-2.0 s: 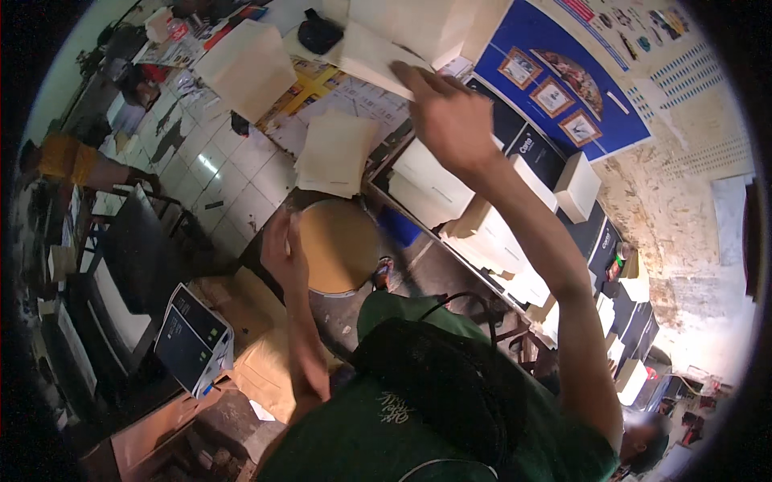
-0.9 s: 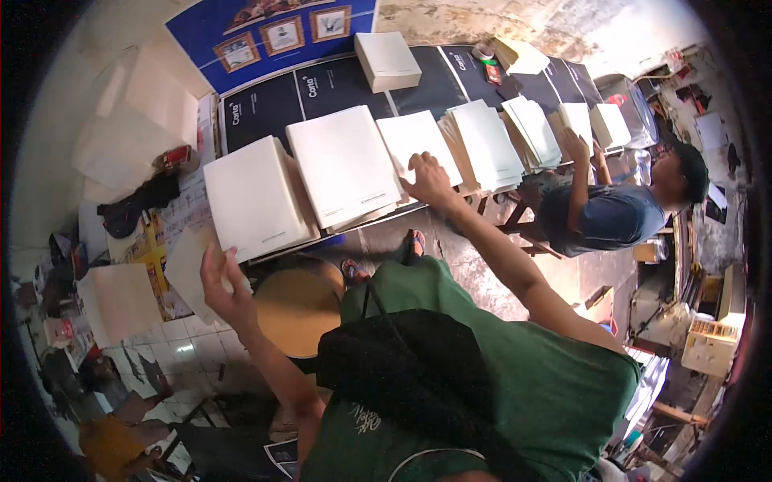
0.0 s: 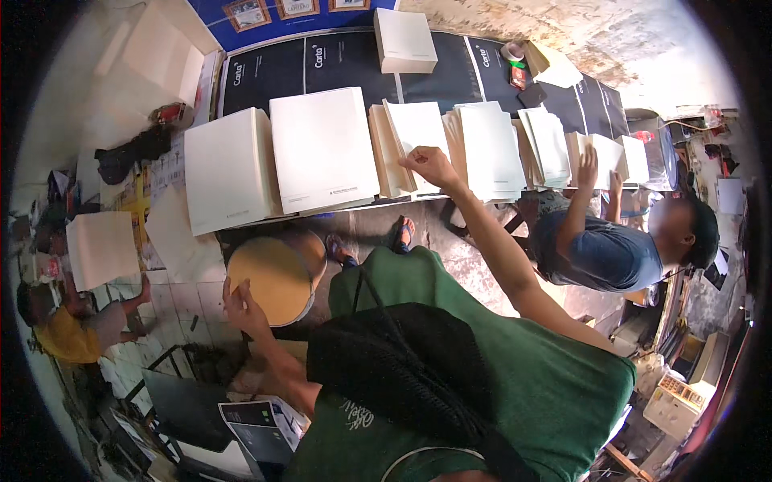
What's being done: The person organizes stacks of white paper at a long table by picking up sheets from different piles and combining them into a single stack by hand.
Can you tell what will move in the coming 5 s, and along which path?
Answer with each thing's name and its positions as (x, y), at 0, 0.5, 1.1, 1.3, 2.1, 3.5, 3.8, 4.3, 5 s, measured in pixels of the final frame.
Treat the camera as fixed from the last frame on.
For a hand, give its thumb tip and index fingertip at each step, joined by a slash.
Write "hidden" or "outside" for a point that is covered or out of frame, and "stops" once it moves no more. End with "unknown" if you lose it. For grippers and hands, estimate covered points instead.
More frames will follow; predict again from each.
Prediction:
bundle of white paper sheets: (417, 136) (414, 134) (415, 135) (417, 134) (424, 93) (206, 187) (107, 216) (165, 240) (171, 236)
left hand: (242, 287)/(229, 280) (260, 278)/(249, 270) (278, 287)/(273, 282) (279, 287)/(274, 283) (314, 226)/(317, 199) (209, 247)/(200, 239) (222, 306)/(205, 304) (257, 332)/(240, 332) (266, 245)/(263, 238)
right hand: (397, 161)/(409, 164) (398, 159)/(403, 157) (381, 166)/(396, 150) (382, 166)/(397, 151) (436, 125)/(433, 107) (229, 216)/(200, 209) (125, 233)/(102, 233) (206, 287)/(190, 265) (397, 180)/(409, 167)

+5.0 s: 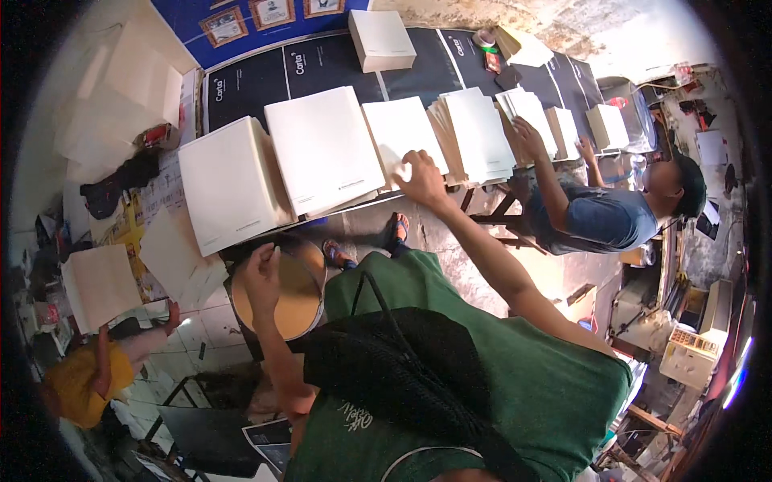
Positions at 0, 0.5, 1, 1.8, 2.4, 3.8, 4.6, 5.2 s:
bundle of white paper sheets: (403, 133) (405, 131) (406, 129) (409, 131) (408, 131) (426, 87) (234, 105) (110, 249)
left hand: (276, 252)/(270, 246) (291, 293)/(290, 290) (326, 310)/(329, 309) (379, 365)/(380, 367) (380, 370)/(377, 368) (338, 199)/(326, 161) (236, 253)/(224, 231) (206, 315)/(193, 312)
right hand: (397, 172)/(407, 159) (396, 165)/(407, 162) (398, 166)/(408, 157) (382, 181)/(400, 159) (385, 177)/(401, 160) (461, 148)/(458, 117) (326, 141)/(262, 114) (145, 230)/(114, 237)

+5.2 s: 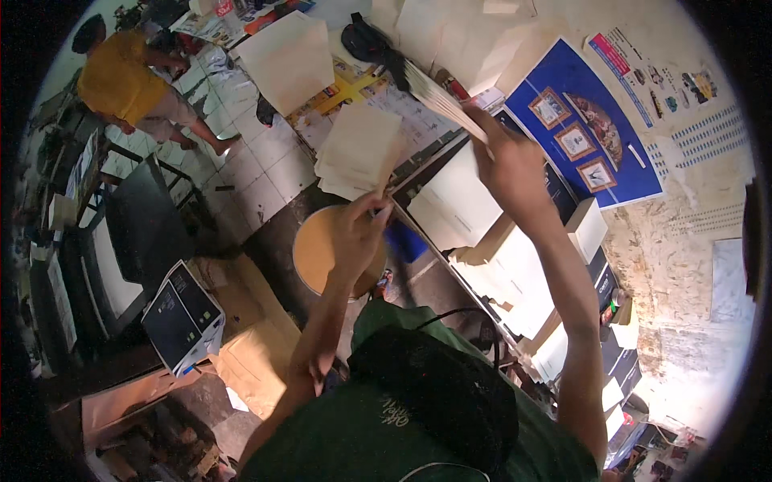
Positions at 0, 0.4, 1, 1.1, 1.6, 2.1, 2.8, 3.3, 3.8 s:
bundle of white paper sheets: (442, 101) (363, 136) (372, 143) stops
left hand: (385, 214)/(377, 197) (323, 254)/(315, 245) (383, 178)/(383, 170) (404, 181)/(403, 172) (380, 199)/(371, 195) (496, 332)/(500, 317) (508, 327)/(507, 292) (511, 333)/(516, 297) (529, 307)/(520, 302)
right hand: (477, 145)/(464, 110) (354, 189)/(359, 162) (553, 296)/(556, 289) (549, 307)/(555, 305) (514, 297)/(517, 306) (520, 304)/(519, 311) (528, 311)/(523, 316) (528, 311)/(522, 316) (532, 322)/(530, 309)

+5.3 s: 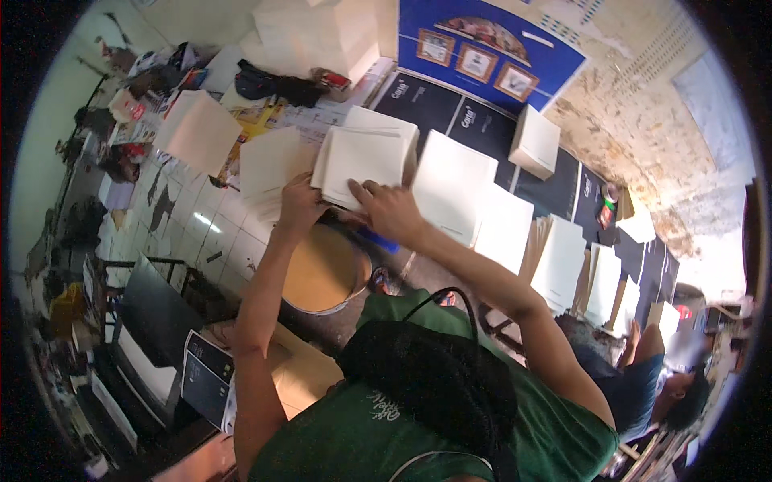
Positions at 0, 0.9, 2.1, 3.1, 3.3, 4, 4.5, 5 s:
bundle of white paper sheets: (362, 163) (270, 159) (267, 169) stops
bundle of white paper sheets: hidden hidden (503, 221) (507, 222) (506, 221) (503, 221) (499, 218) (544, 202)
left hand: (331, 204)/(333, 188) (272, 315)/(260, 309) (449, 289)/(453, 282) (479, 260)/(474, 236) (479, 257)/(474, 235) (488, 267)/(482, 236) (497, 247)/(498, 240) (455, 236)/(470, 196)
right hand: (369, 204)/(352, 178) (265, 200)/(261, 180) (474, 235)/(485, 242) (484, 240)/(490, 244) (484, 240)/(489, 244) (491, 240)/(492, 246) (493, 260)/(501, 239) (554, 230)/(557, 223)

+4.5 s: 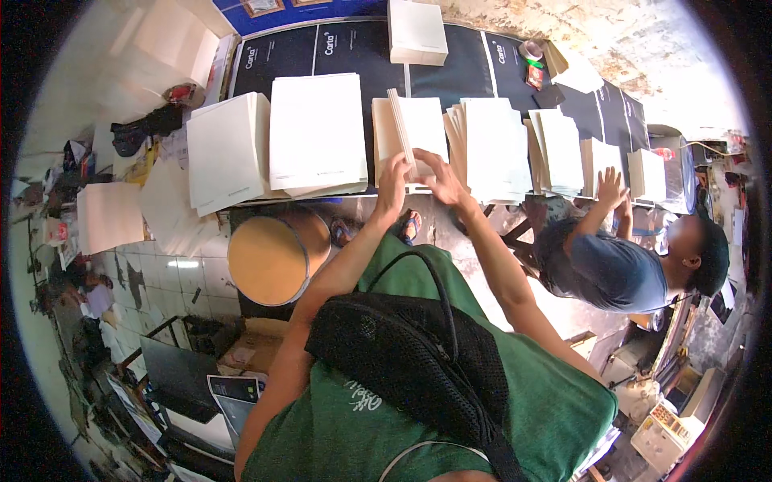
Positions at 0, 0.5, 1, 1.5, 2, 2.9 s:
bundle of white paper sheets: (402, 130) (440, 92) (312, 138) (184, 106) (137, 182) (118, 232)
left hand: (409, 164)/(412, 155) (343, 180)/(336, 130) (318, 192)/(312, 176) (224, 214)/(219, 196) (196, 247)/(184, 240) (258, 298)/(247, 293)
right hand: (416, 177)/(417, 151) (466, 120)/(466, 110) (347, 189)/(325, 155) (253, 136)/(190, 122) (159, 172)/(139, 169) (121, 221)/(107, 195)

